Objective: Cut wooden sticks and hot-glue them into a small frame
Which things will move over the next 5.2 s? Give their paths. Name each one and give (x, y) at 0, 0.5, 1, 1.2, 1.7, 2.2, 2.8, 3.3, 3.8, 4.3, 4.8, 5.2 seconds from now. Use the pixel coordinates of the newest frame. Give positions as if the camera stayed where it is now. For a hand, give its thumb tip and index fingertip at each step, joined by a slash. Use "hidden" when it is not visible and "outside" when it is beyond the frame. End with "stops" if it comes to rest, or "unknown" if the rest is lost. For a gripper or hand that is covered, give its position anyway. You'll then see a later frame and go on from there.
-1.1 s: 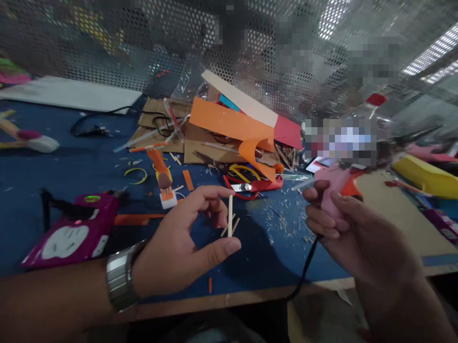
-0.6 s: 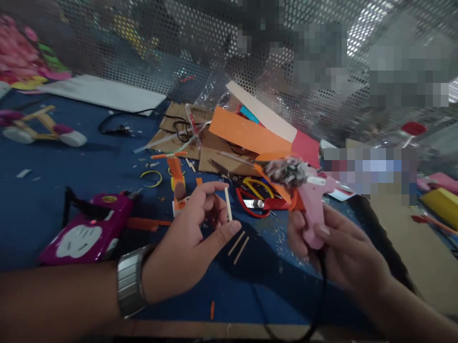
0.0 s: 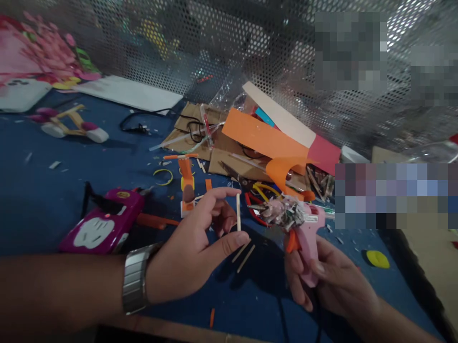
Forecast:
pink hot glue gun: (299, 219) (307, 222) (323, 252) (323, 256) (319, 267) (319, 269) (319, 269) (323, 263) (321, 267) (321, 269) (321, 265) (320, 265)
short flat wooden stick: (238, 212) (242, 215) (255, 237) (258, 246) (259, 254) stops
left hand: (248, 229)/(239, 196) (253, 234)/(244, 200) (264, 267)/(260, 216) (270, 286)/(260, 222) (274, 304)/(263, 229) (273, 311)/(265, 232) (272, 310)/(264, 231) (268, 317)/(265, 232) (272, 317)/(264, 232) (272, 313)/(263, 231) (272, 316)/(262, 233) (272, 310)/(261, 230)
right hand: (312, 262)/(299, 268) (316, 267)/(303, 268) (321, 275)/(304, 279) (316, 286)/(297, 286) (313, 306)/(304, 317) (315, 306)/(307, 319) (310, 302)/(306, 313) (319, 302)/(304, 299) (312, 300)/(305, 304) (310, 301)/(305, 307) (310, 297)/(305, 302) (310, 300)/(304, 303)

